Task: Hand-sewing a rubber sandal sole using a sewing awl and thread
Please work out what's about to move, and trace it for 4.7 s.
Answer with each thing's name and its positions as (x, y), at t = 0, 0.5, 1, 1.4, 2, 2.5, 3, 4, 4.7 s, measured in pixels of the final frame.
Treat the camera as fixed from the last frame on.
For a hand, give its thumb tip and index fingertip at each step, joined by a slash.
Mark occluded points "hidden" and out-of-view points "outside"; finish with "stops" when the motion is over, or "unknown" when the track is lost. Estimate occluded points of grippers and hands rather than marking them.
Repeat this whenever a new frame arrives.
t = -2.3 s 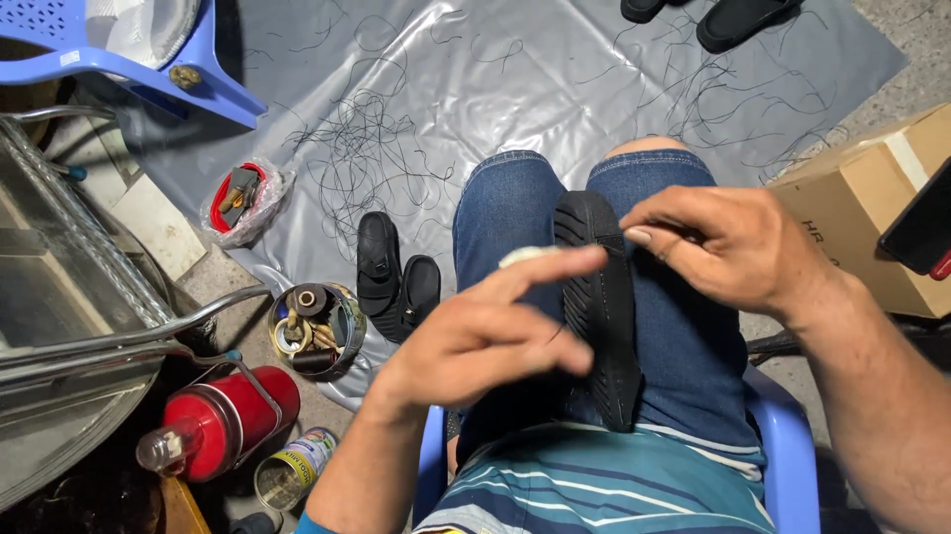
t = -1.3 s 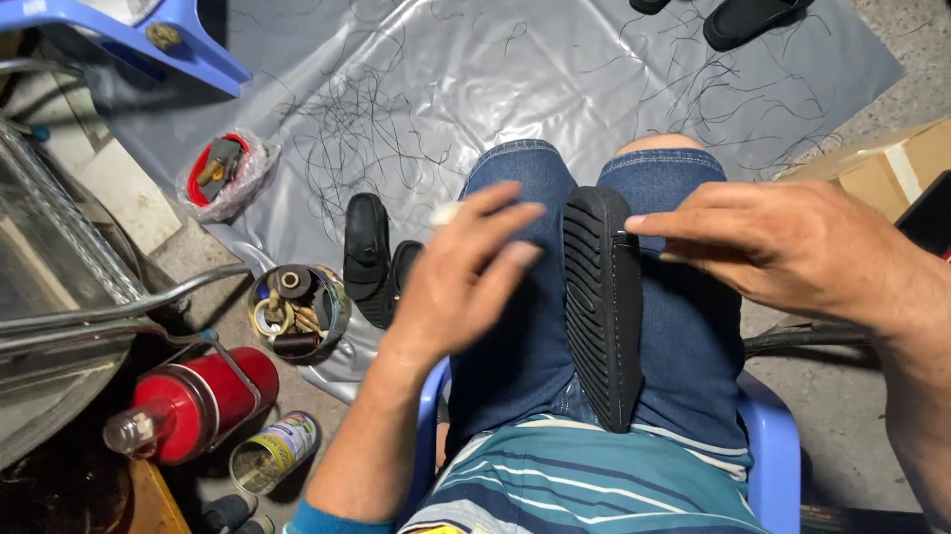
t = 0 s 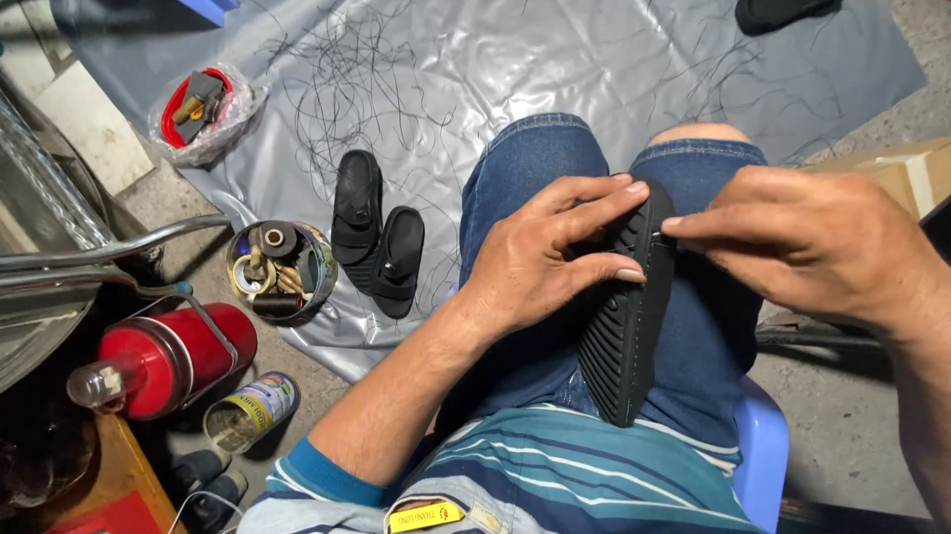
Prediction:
black rubber sandal: (630, 301) (627, 302) (637, 307) (646, 308) stops
sewing awl: (698, 242) (695, 237) (686, 249) (727, 256) (793, 268) (713, 265) (847, 174) (714, 258) hidden
black sewing thread: hidden hidden hidden hidden (704, 238) (664, 256) (603, 373) hidden hidden
left hand: (635, 277)/(640, 196) (620, 277)/(614, 207) (608, 283)/(623, 272) (610, 265)/(659, 217) (677, 258)/(688, 236) (643, 290)/(649, 270) (610, 383)/(627, 391) (545, 239)/(563, 187) (652, 284)/(664, 194)
right hand: (701, 247)/(668, 230) (673, 243)/(666, 221) (683, 254)/(655, 225) (689, 264)/(653, 224) (767, 279)/(733, 202) (676, 269)/(681, 258) (812, 161)/(802, 163) (733, 287)/(676, 244) (720, 276)/(673, 240)

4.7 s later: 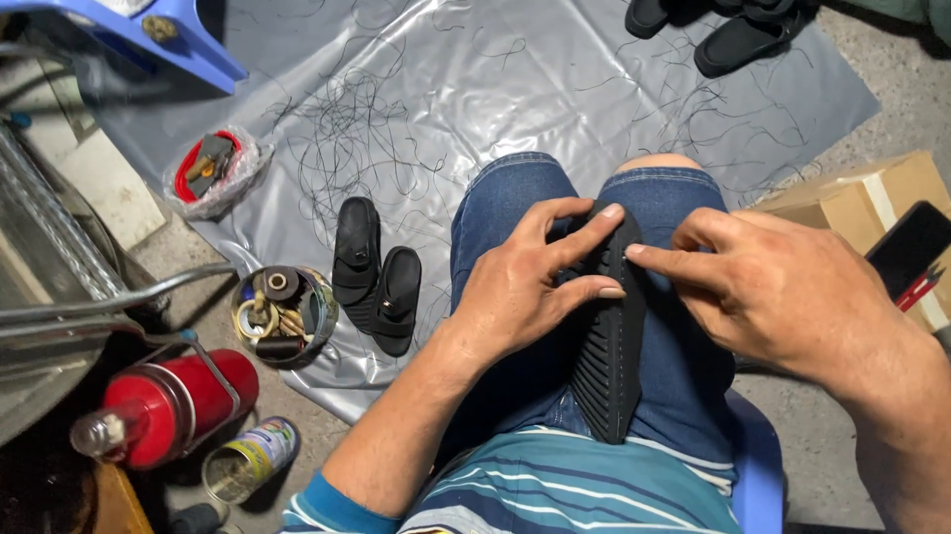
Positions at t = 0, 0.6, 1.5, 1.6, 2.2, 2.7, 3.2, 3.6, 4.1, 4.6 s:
black rubber sandal: (609, 322) (597, 320) (611, 331) (611, 331) (611, 331) (623, 337) (618, 329) (605, 317) stops
sewing awl: hidden hidden (634, 270) (629, 262) (760, 263) (742, 277) (663, 241) (681, 347) (691, 388) (699, 418)
black sewing thread: hidden hidden (575, 260) (579, 256) (661, 253) (700, 251) (616, 239) hidden hidden hidden
left hand: (614, 295)/(616, 213) (612, 293)/(609, 208) (563, 269)/(562, 238) (576, 272)/(564, 235) (610, 301)/(617, 224) (630, 269)/(637, 263) (600, 245)/(605, 226) (537, 357)/(553, 368) (568, 269)/(578, 233) (439, 227)/(433, 207)
right hand: (678, 285)/(633, 256) (645, 261)/(629, 249) (635, 281)/(619, 255) (634, 277)/(620, 251) (785, 278)/(729, 237) (675, 298)/(679, 231) (647, 248)/(644, 221) (640, 345)/(633, 341) (659, 208)/(651, 235) (665, 439)/(668, 426)

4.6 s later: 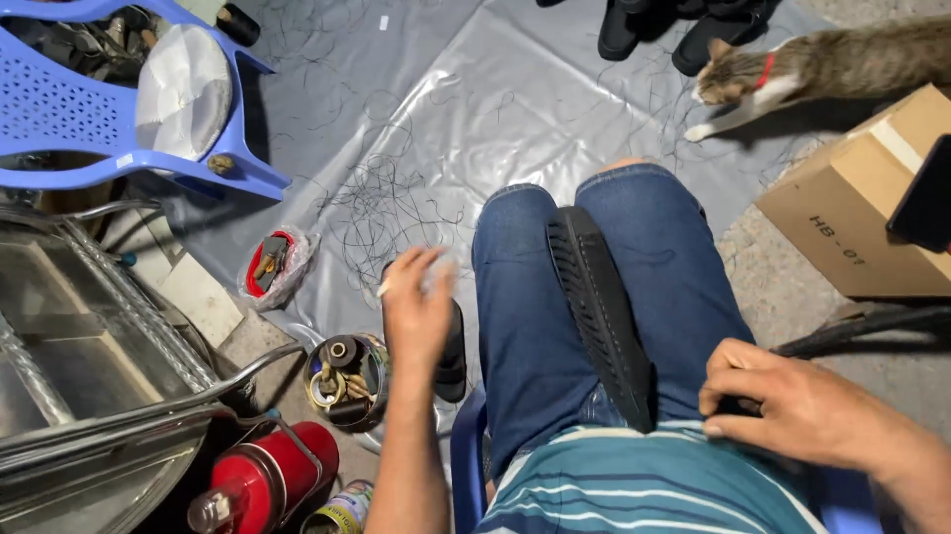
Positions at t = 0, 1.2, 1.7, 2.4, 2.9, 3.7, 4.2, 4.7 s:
black rubber sandal: (602, 316) (576, 312) (598, 292) (598, 292) (598, 292) (598, 292) (598, 292) (637, 285)
sewing awl: (736, 405) (858, 358) hidden hidden hidden hidden hidden hidden
red thread snips: outside outside outside hidden hidden (581, 216) (597, 214) (732, 192)
black sewing thread: hidden hidden hidden (546, 239) (520, 217) (549, 225) hidden hidden
left hand: (447, 271)/(442, 256) (522, 266)/(529, 261) (494, 270)/(504, 271) (531, 236)/(538, 240) (527, 229)/(535, 235) (538, 229)/(547, 227) (484, 200)/(482, 186) (607, 229)/(617, 207)
right hand: (705, 433)/(707, 419) (830, 368)/(826, 337) outside unknown

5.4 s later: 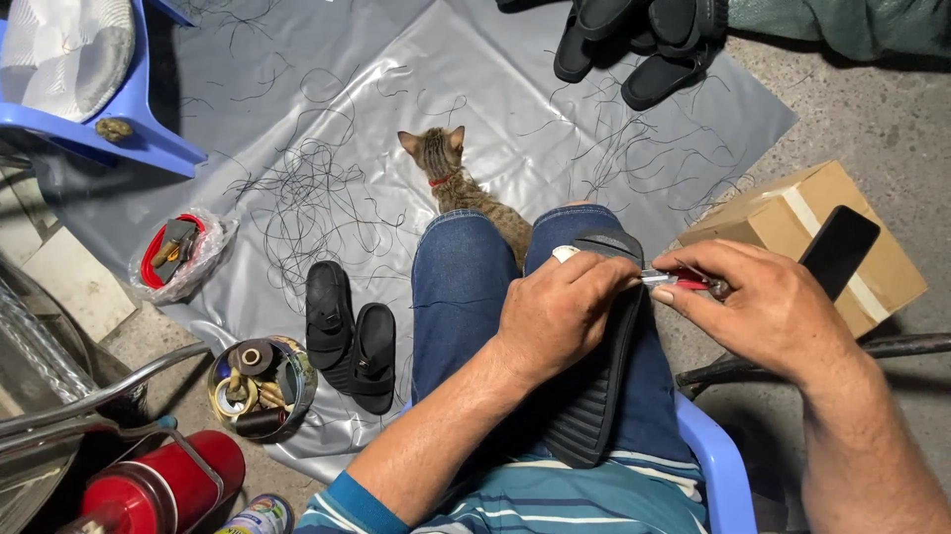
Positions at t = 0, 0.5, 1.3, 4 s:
black rubber sandal: (597, 353) (599, 344) (662, 322) hidden
red thread snips: (684, 280) (719, 260) hidden hidden
left hand: (625, 286)/(631, 270) (547, 295)/(531, 267) (608, 415)/(581, 361) (428, 294)/(376, 260)
right hand: (663, 297)/(659, 267) (691, 267)/(698, 250) (760, 262)/(744, 272) (819, 219)/(856, 197)

